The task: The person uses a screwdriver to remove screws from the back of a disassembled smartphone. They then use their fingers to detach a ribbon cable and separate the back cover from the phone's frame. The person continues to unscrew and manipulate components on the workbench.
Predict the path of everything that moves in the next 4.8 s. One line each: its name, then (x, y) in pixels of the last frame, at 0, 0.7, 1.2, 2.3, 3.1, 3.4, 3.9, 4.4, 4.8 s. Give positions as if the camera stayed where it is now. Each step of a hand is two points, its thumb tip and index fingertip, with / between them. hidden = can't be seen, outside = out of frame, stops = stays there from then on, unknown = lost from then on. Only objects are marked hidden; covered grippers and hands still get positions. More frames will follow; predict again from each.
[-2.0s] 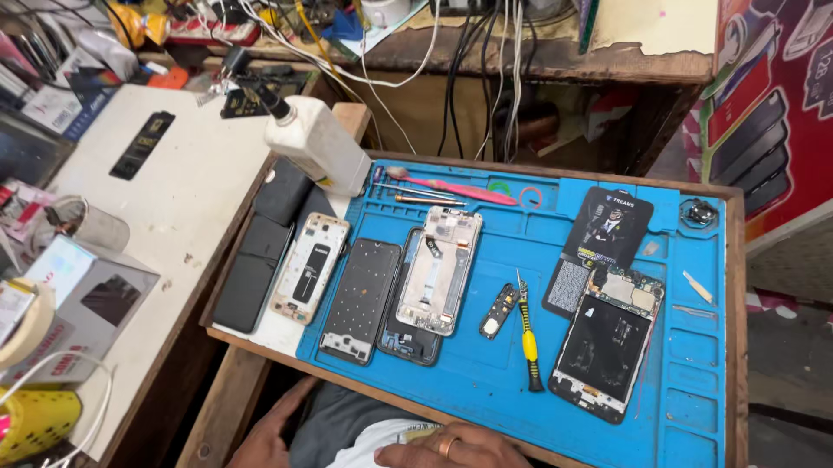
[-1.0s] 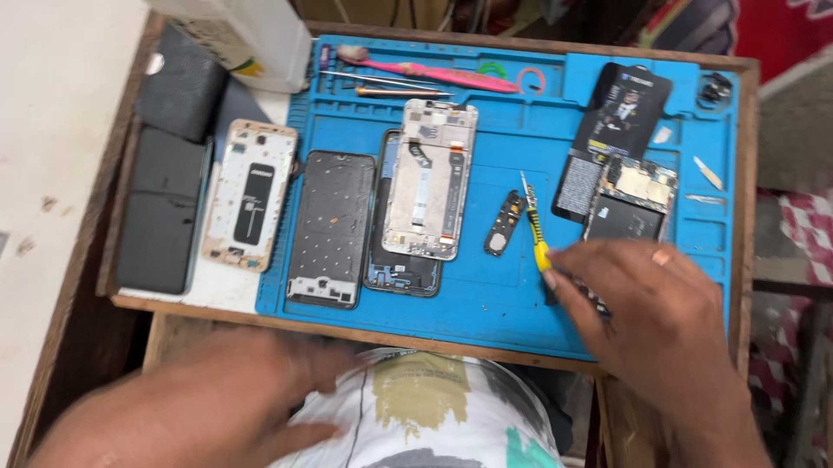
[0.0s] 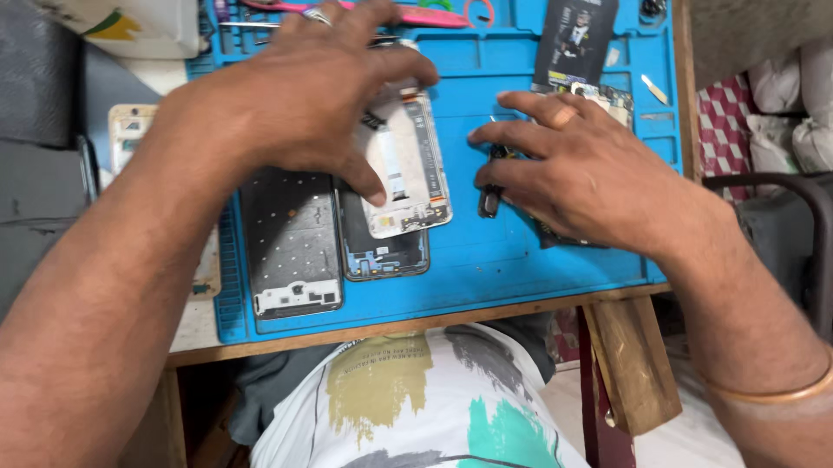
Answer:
white phone frame with ribbon cables: (397, 143) (330, 105) (377, 137) (358, 138) (347, 114) (358, 120) (357, 110) (364, 116) (362, 108)
small black speaker module: (493, 182) (593, 152) (474, 188) (483, 172) (386, 210) (416, 193) (393, 215) (384, 221) (385, 213)
left hand: (362, 198)/(423, 73) (276, 25)/outside (386, 57)/(376, 17) (366, 180)/(383, 159) (363, 163)/(388, 139) (373, 167)/(399, 143) (369, 162)/(401, 138) (374, 165)/(404, 141) (373, 162)/(403, 133)
right hand: (513, 202)/(490, 185) (590, 146)/(582, 131) (459, 207)/(452, 181) (502, 195)/(519, 135) (439, 233)/(421, 223) (466, 218)/(468, 202) (450, 235)/(452, 222) (437, 244)/(435, 222) (443, 232)/(447, 212)

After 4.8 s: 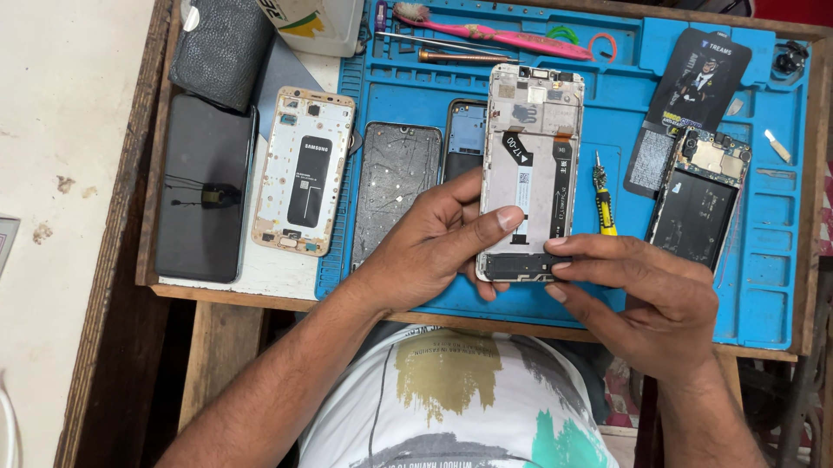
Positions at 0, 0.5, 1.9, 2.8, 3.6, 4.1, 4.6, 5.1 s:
white phone frame with ribbon cables: (530, 173) (531, 170) (519, 141) (543, 144) (540, 154) (480, 129) (487, 162) (518, 186)
small black speaker module: (523, 266) (522, 266) hidden (539, 244) (554, 257) (532, 218) (529, 252) (526, 255)
left hand: (512, 215)/(533, 188) (519, 231)/(531, 185) (486, 198)/(497, 156) (520, 252)/(523, 237) (519, 267)/(530, 243) (503, 245)/(502, 201) (494, 275)/(493, 231) (495, 249)/(504, 222)
right hand: (555, 287)/(565, 270) (552, 289)/(561, 267) (522, 183)/(530, 163) (592, 246)/(572, 215) (607, 252)/(591, 209) (601, 257)/(601, 195) (559, 261)/(536, 252) (583, 248)/(545, 261)

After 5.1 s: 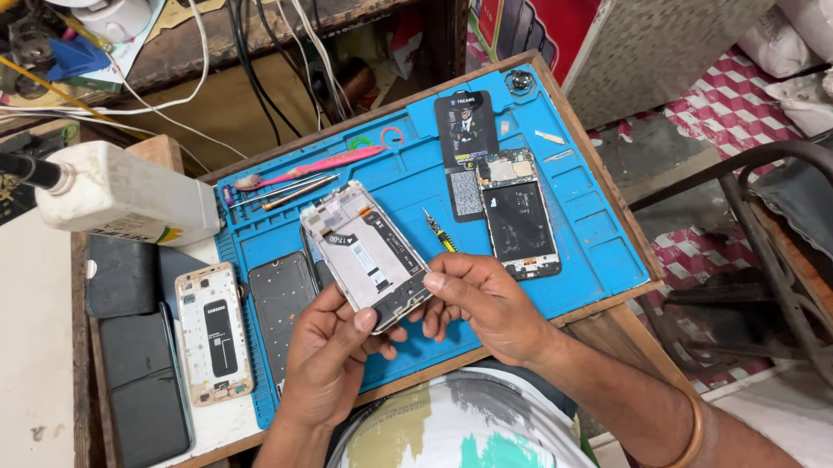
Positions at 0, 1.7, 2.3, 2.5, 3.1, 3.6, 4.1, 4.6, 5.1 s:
white phone frame with ribbon cables: (367, 256) (326, 251) (336, 238) (335, 232) (333, 231) (281, 227) (293, 222) (365, 231) (360, 227)
small black speaker module: (401, 302) (364, 291) (402, 273) (395, 268) (401, 267) (355, 264) (358, 264) (420, 296) (419, 295)
left hand: (369, 311)/(380, 284) (366, 284)/(347, 254) (380, 300)/(365, 267) (374, 287)/(363, 248) (378, 289)/(363, 248) (326, 277)/(316, 246) (329, 273)/(327, 243) (380, 304)/(383, 258) (401, 316)/(381, 264)
right hand: (436, 276)/(421, 298) (398, 284)/(375, 269) (466, 250)/(448, 226) (476, 237)/(460, 215) (541, 194)/(532, 180) (472, 252)/(465, 238) (446, 288)/(440, 267) (457, 280)/(442, 238) (455, 290)/(438, 252)

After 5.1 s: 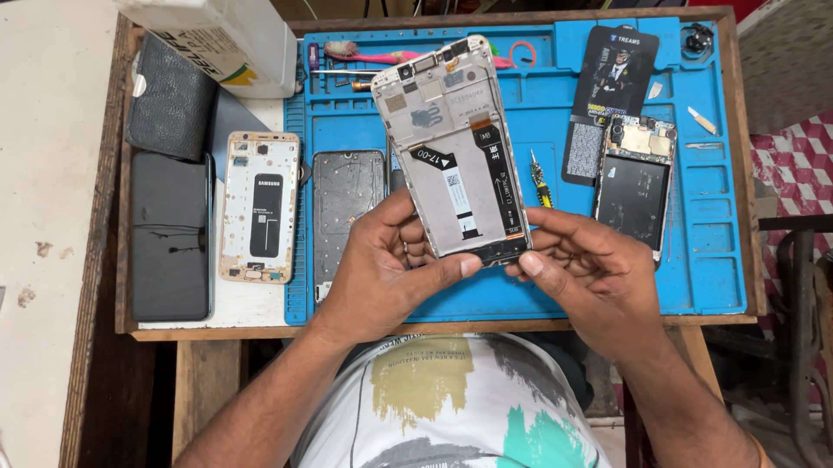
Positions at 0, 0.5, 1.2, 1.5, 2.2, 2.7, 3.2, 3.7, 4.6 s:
white phone frame with ribbon cables: (453, 153) (461, 158) (458, 159) (445, 149) (447, 199) (512, 319) (498, 293) (486, 292) (400, 284)
small black speaker module: (492, 251) (498, 253) (498, 250) (491, 240) (534, 241) (539, 244) (508, 221) (493, 224) (409, 203)
left hand: (470, 267)/(463, 203) (474, 263)/(469, 199) (469, 253)/(463, 200) (463, 245)/(456, 192) (482, 275)/(478, 227) (487, 278)/(489, 228) (473, 251)/(479, 231) (466, 242)/(476, 217) (377, 204)/(399, 179)
right hand: (531, 260)/(525, 211) (532, 258)/(527, 212) (562, 234)/(540, 205) (572, 228)/(557, 200) (551, 240)/(542, 213) (559, 238)/(543, 215) (565, 230)/(532, 204) (543, 243)/(520, 204) (593, 244)/(558, 233)

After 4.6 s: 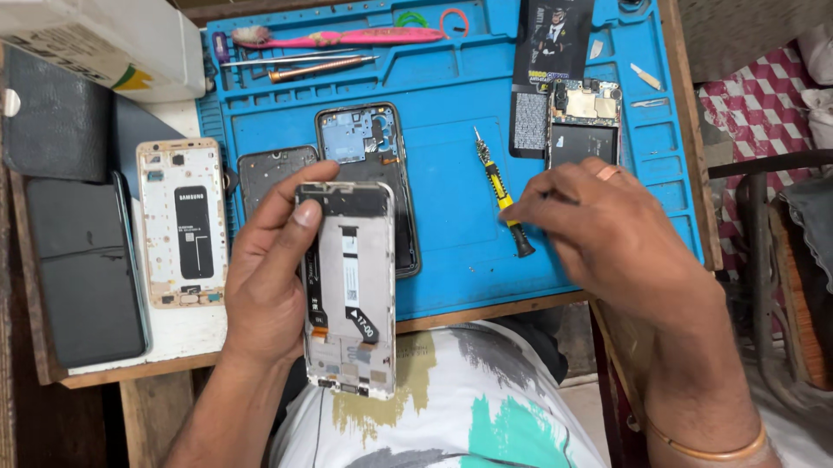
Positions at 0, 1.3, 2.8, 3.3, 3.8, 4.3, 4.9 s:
white phone frame with ribbon cables: (348, 289) (385, 307) (382, 302) (387, 294) stops
small black speaker module: (346, 202) (400, 232) (390, 225) (394, 218) stops
yellow and black screwdriver: (502, 198) (511, 180) (515, 206) (521, 185) (517, 187) (532, 210) (529, 221)
left hand: (309, 208)/(333, 176) (376, 246)/(387, 203) (370, 243)/(387, 220) (421, 287)/(418, 257) (422, 287)/(419, 264) (420, 282)/(417, 269) (421, 281)/(417, 271)
right hand: (547, 219)/(510, 213) (526, 189)/(525, 166) (517, 225)/(518, 183) (516, 204)/(528, 161) (505, 207)/(519, 166) (515, 224)/(540, 186) (509, 234)/(540, 189)

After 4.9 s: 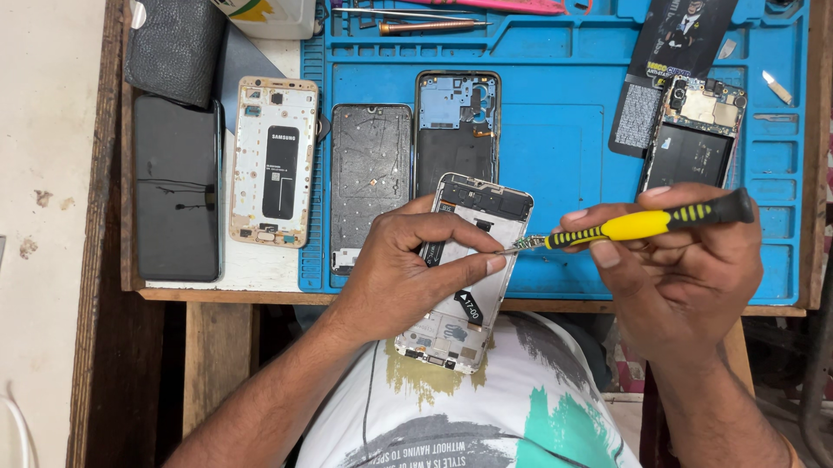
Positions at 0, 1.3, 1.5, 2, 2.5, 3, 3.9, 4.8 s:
white phone frame with ribbon cables: (465, 272) (466, 275) (466, 276) (464, 281) (465, 282) (464, 281) (539, 193) (557, 94)
small black speaker module: (488, 199) (487, 202) (489, 206) (487, 210) (487, 210) (487, 210) (564, 114) (559, 21)
yellow and black screwdriver: (631, 226) (693, 198) (682, 195) (643, 204) (640, 212) (629, 222) (801, 138) outside
left hand: (498, 267)/(495, 257) (484, 222)/(477, 172) (490, 218)/(482, 178) (489, 217)/(482, 192) (489, 218)/(482, 193) (489, 219)/(482, 192) (559, 126)/(557, 90) (558, 23)/(550, 22)
right hand: (605, 236)/(654, 194) (658, 217)/(808, 176) (648, 217)/(793, 173) (619, 225)/(746, 173) (613, 231)/(739, 182) (600, 239)/(689, 180) (772, 158)/outside (810, 160)/outside

